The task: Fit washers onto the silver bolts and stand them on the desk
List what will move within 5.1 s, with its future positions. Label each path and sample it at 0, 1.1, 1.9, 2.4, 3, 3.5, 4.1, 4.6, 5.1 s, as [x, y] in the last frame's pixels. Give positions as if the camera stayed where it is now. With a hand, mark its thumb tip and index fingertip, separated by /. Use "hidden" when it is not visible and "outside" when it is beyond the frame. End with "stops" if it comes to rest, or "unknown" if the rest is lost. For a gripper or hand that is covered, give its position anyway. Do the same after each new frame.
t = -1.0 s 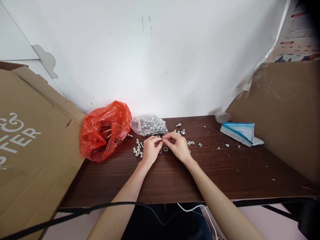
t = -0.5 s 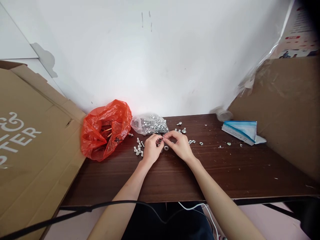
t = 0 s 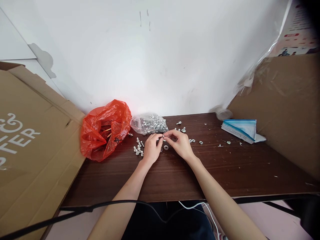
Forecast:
right hand: [165, 137]/[164, 136] [167, 138]/[164, 137] [165, 136]/[166, 139] [166, 135]/[171, 143] [166, 134]/[168, 142] [164, 136]/[163, 136] [165, 135]/[167, 142] [166, 136]/[167, 142] [164, 138]/[163, 137]

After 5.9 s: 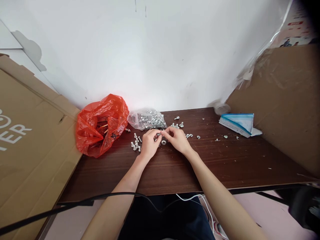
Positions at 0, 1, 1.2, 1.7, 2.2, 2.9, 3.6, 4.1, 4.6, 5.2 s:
right hand: [161, 131]/[165, 137] [164, 129]/[171, 140] [164, 128]/[171, 141] [164, 128]/[170, 142] [163, 129]/[169, 137] [161, 132]/[162, 132] [160, 133]/[163, 133] [160, 134]/[162, 133] [161, 133]/[163, 134] [164, 128]/[169, 139]

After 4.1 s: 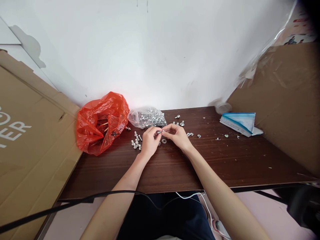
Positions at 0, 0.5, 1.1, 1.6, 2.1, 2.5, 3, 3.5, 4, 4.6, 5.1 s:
right hand: [161, 132]/[162, 131] [161, 131]/[163, 132] [165, 127]/[169, 137] [165, 126]/[171, 138] [165, 126]/[169, 137] [164, 127]/[167, 133] [163, 128]/[164, 132] [162, 129]/[162, 129] [162, 131]/[163, 129] [162, 131]/[164, 130] [162, 131]/[165, 131]

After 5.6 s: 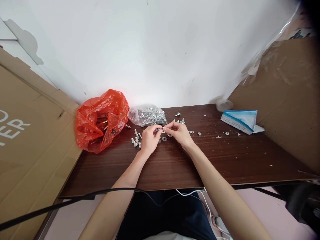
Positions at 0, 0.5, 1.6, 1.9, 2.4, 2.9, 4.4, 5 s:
right hand: [162, 129]/[165, 129] [162, 129]/[164, 129] [162, 129]/[165, 129] [162, 129]/[164, 127] [162, 127]/[163, 128] [165, 125]/[169, 134] [162, 126]/[166, 136] [162, 127]/[167, 138]

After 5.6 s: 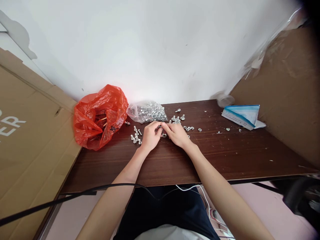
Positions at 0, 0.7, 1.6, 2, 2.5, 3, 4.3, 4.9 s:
right hand: [161, 123]/[165, 134] [161, 126]/[164, 132] [161, 125]/[165, 134] [161, 125]/[165, 134] [161, 125]/[165, 134] [162, 125]/[162, 127] stops

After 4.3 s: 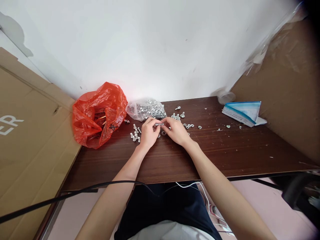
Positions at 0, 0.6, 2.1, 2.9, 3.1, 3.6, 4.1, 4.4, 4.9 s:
right hand: [163, 126]/[160, 124] [162, 126]/[160, 125] [164, 128]/[162, 129] [163, 126]/[162, 126] [163, 124]/[162, 127] [162, 124]/[163, 129] stops

